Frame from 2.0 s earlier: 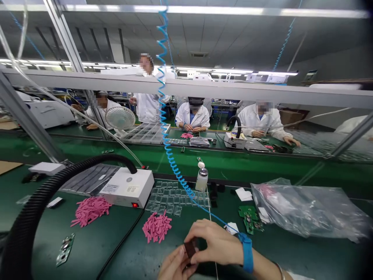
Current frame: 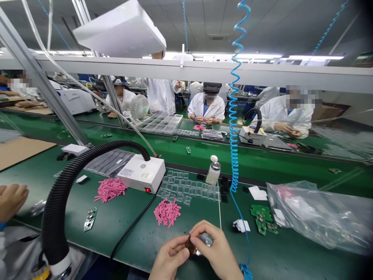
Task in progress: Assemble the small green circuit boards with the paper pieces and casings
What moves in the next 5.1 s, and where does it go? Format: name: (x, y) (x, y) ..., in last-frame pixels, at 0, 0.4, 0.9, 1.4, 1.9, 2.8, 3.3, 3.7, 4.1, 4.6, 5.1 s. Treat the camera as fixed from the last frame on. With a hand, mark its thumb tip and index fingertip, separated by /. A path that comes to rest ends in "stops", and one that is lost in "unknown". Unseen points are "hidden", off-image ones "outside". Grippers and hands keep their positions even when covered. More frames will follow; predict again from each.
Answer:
small dark glass display panel: (190, 246) (190, 241) (184, 235) (183, 239) (187, 244) (185, 246) (188, 244) (188, 245) (186, 248) (173, 238) (159, 244)
left hand: (188, 249)/(192, 238) (186, 243)/(192, 236) (183, 235)/(185, 233) (186, 240)/(186, 235) (188, 250)/(185, 227) (186, 256)/(184, 232) (188, 257)/(186, 236) (188, 258)/(187, 237) (184, 250)/(187, 235) (167, 235)/(174, 225) (152, 245)/(161, 231)
right hand: (193, 237)/(193, 243) (193, 237)/(196, 243) (196, 230)/(198, 236) (202, 237)/(200, 231) (191, 250)/(189, 239) (191, 241)/(189, 243) (191, 241)/(188, 244) (192, 243)/(189, 246) (195, 247)/(195, 253) (203, 238)/(201, 238) (189, 206)/(186, 200)

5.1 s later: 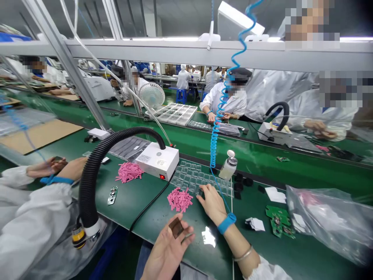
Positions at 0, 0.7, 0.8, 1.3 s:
small dark glass display panel: (176, 227) (169, 221) (169, 215) (177, 210)
clear plastic casing: (200, 193) (201, 202) (201, 203) hidden
left hand: (170, 226)/(178, 215) (165, 219)/(170, 211) (168, 214)/(170, 207) (174, 212)/(179, 206)
right hand: (200, 196)/(199, 190) (199, 206)/(195, 197) (199, 209)/(195, 199) (181, 254)/(177, 234)

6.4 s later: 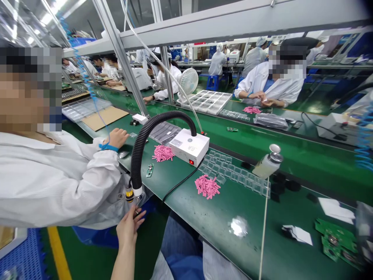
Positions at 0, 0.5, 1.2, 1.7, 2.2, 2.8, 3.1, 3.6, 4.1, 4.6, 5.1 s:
small dark glass display panel: (138, 212) (138, 204) (210, 224) (227, 231) (215, 241) (214, 241) (215, 236) (213, 229) (212, 225) (240, 211) (235, 199)
clear plastic casing: hidden hidden (204, 240) (210, 239) (213, 241) (214, 241) (215, 236) (213, 229) (212, 225) (240, 211) (235, 199)
left hand: (137, 204)/(139, 207) (137, 203)/(141, 202) (205, 212)/(217, 221) (210, 205)/(225, 214) (212, 204)/(231, 213) (214, 204)/(232, 215) (210, 203)/(224, 207) (206, 199)/(217, 198) (202, 196)/(214, 193) (194, 195)/(205, 188) (194, 200)/(200, 191)

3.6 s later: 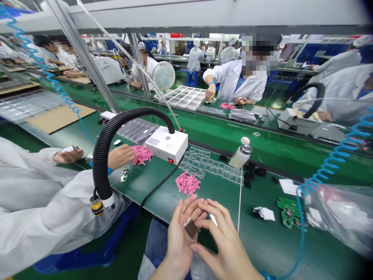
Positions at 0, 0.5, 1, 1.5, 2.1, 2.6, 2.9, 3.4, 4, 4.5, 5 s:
small dark glass display panel: (191, 229) (190, 225) (216, 206) (213, 193) (212, 194) (196, 215) (197, 216) (198, 222) (198, 232) (197, 232) hidden
clear plastic casing: (191, 229) (190, 225) (216, 206) (213, 193) (212, 194) (196, 215) (197, 216) (198, 222) (198, 232) (197, 232) hidden
white square paper piece: hidden hidden hidden hidden hidden hidden (265, 212) (254, 210) (210, 222) stops
left hand: (184, 199)/(195, 196) (180, 197)/(192, 192) (172, 197)/(183, 188) (172, 201)/(178, 192) (178, 202)/(185, 195) (195, 201)/(198, 198) (193, 199)/(197, 197) (201, 202)/(206, 199) (209, 214)/(215, 215) stops
right hand: (196, 242)/(196, 229) (193, 240)/(196, 222) (218, 214)/(220, 204) (214, 199)/(217, 189) (212, 198)/(215, 195) (247, 211)/(243, 208) (270, 217)/(266, 203) (254, 215)/(256, 201) (214, 216)/(209, 209) (212, 217)/(207, 215) (213, 215)/(209, 217)

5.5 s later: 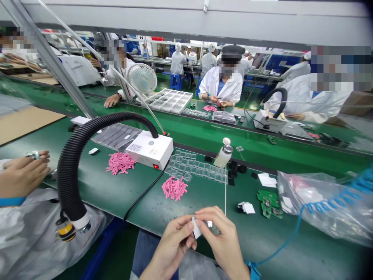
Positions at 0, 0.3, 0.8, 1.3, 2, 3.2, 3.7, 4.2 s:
small dark glass display panel: hidden hidden hidden hidden hidden hidden (156, 234) (161, 226)
clear plastic casing: hidden hidden hidden hidden hidden hidden (156, 234) (161, 226)
white square paper piece: (196, 229) (196, 229) (197, 232) (197, 233) (197, 234) (165, 209) (157, 211) (163, 205)
left hand: (195, 222)/(201, 220) (196, 223)/(200, 220) (196, 226)/(202, 220) (197, 228)/(202, 221) (196, 228)/(201, 222) (161, 211)/(165, 204) (154, 211)/(160, 205) (159, 202)/(167, 201)
right hand: (199, 220)/(195, 223) (199, 220)/(194, 222) (199, 221)/(196, 225) (199, 222)/(196, 226) (199, 223)/(197, 228) (207, 206)/(205, 201) (187, 188)/(186, 193) (190, 202)/(189, 205)

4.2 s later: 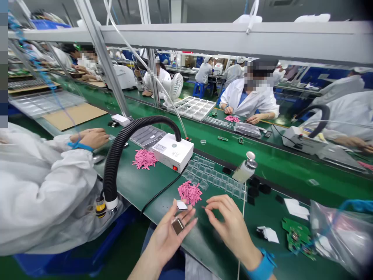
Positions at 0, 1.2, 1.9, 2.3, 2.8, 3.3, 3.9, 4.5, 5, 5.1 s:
small dark glass display panel: (178, 226) (194, 240) (193, 241) (194, 238) (194, 235) (196, 239) (197, 238) (196, 232) (204, 238) (203, 238)
clear plastic casing: (178, 226) (194, 240) (193, 241) (194, 238) (194, 235) (196, 239) (197, 238) (196, 232) (204, 238) (203, 238)
white square paper piece: (182, 205) hidden hidden (202, 218) (199, 212) (203, 218) (202, 217) (199, 211) (206, 212) (212, 213)
pink rubber strip: (204, 208) hidden hidden (190, 232) (191, 229) (193, 233) (193, 230) (193, 226) (198, 230) (200, 231)
left hand: (179, 202)/(185, 203) (197, 214)/(202, 217) (199, 216)/(201, 217) (196, 211)/(200, 213) (195, 207)/(201, 210) (197, 212)/(198, 217) (196, 213)/(200, 215) (193, 206)/(200, 205) (199, 211)/(206, 209) (197, 210)/(206, 207)
right hand: (209, 210)/(208, 213) (194, 228)/(191, 233) (192, 229)/(189, 233) (199, 229)/(195, 233) (205, 227)/(203, 233) (200, 226)/(201, 234) (200, 225)/(201, 233) (204, 223)/(208, 219) (207, 217)/(209, 212) (213, 216)/(215, 211)

